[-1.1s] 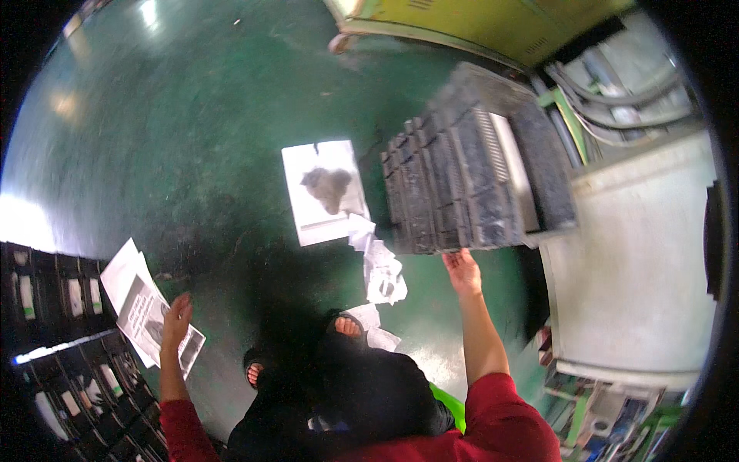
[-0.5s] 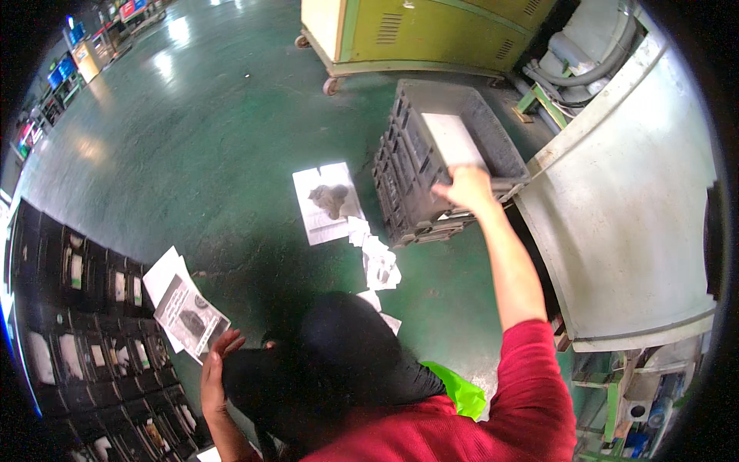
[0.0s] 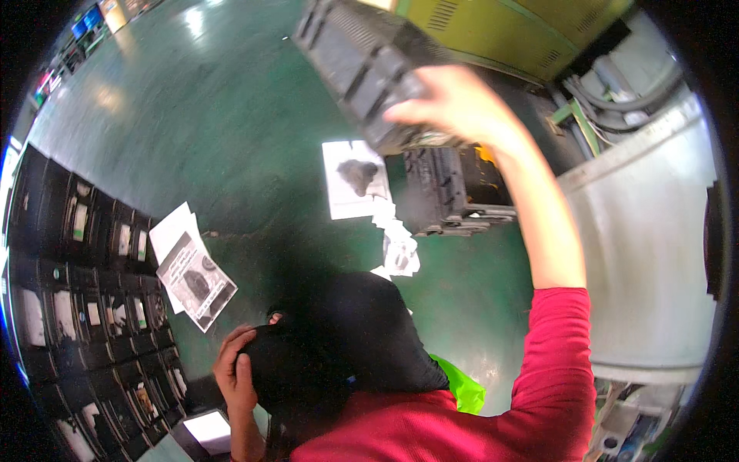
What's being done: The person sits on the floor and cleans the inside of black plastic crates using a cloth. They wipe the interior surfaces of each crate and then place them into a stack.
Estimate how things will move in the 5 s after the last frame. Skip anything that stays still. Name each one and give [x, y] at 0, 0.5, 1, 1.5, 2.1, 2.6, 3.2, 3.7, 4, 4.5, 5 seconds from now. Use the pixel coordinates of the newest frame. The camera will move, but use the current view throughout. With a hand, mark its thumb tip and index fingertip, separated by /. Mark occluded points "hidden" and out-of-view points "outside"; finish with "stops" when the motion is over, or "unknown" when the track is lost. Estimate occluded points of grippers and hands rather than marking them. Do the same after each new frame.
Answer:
grey crate with white paper liner: [372, 72] [267, 147] [264, 162] stops
black crate with yellow stain: [473, 185] [473, 185] [473, 185] [493, 127] [282, 117] [251, 137] [246, 134] [257, 134] [250, 135] [256, 129] [255, 135]
left hand: [247, 353]/[252, 335] [237, 360]/[254, 355] [234, 355]/[250, 353] [233, 347]/[247, 338] [240, 346]/[250, 337] [242, 362]/[245, 349] [243, 364]/[246, 350] [227, 352]/[245, 349] [231, 353]/[247, 349] [226, 353]/[245, 352] [241, 361]/[248, 349]
right hand: [394, 119]/[404, 98] [250, 209]/[255, 195] [302, 180]/[299, 143] [483, 152]/[489, 153] [281, 158]/[290, 154] [244, 173]/[250, 169] [242, 173]/[250, 165] [236, 170]/[240, 153] [239, 174]/[242, 157] [224, 170]/[237, 142] [262, 176]/[260, 166]

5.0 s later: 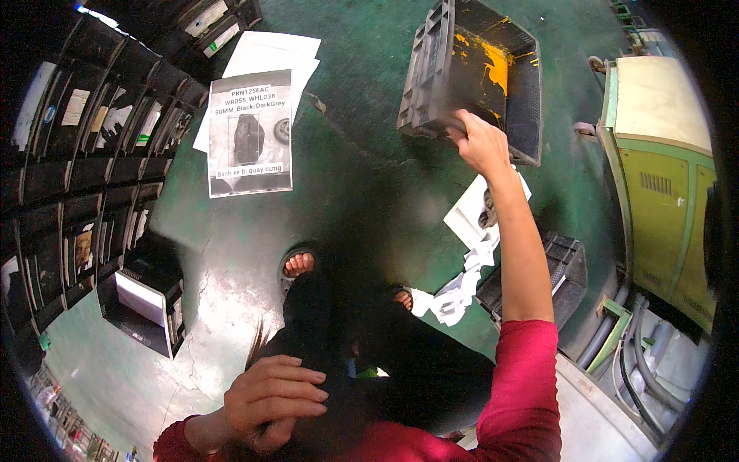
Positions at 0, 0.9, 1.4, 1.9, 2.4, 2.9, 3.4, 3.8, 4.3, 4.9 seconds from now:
black crate with yellow stain: [483, 79] [515, 68] stops
black plastic crate: [560, 277] [560, 277] [583, 299] [609, 316] [605, 234] [519, 277] [396, 177] [389, 176] [419, 210] [387, 202]
white paper liner sheet: [559, 284] [559, 284] [586, 306] [601, 349] [598, 262] [471, 213] [394, 191] [400, 182] [394, 193] [389, 203]
left hand: [293, 408]/[320, 407] [271, 391]/[289, 384] [294, 344]/[311, 339] outside/[578, 417] [533, 355]/[614, 279] [509, 288]/[530, 243] [316, 232]/[339, 227] [338, 198]/[351, 172] [411, 224]/[406, 193] [383, 183]/[390, 154]
right hand: [451, 126]/[458, 113] [538, 254]/[570, 256] [541, 331]/[549, 326] [513, 355]/[526, 348] [530, 354]/[544, 330] [359, 318]/[348, 281] [461, 235]/[472, 217] [446, 178]/[459, 168] [435, 330]/[434, 285] [445, 262]/[456, 244]

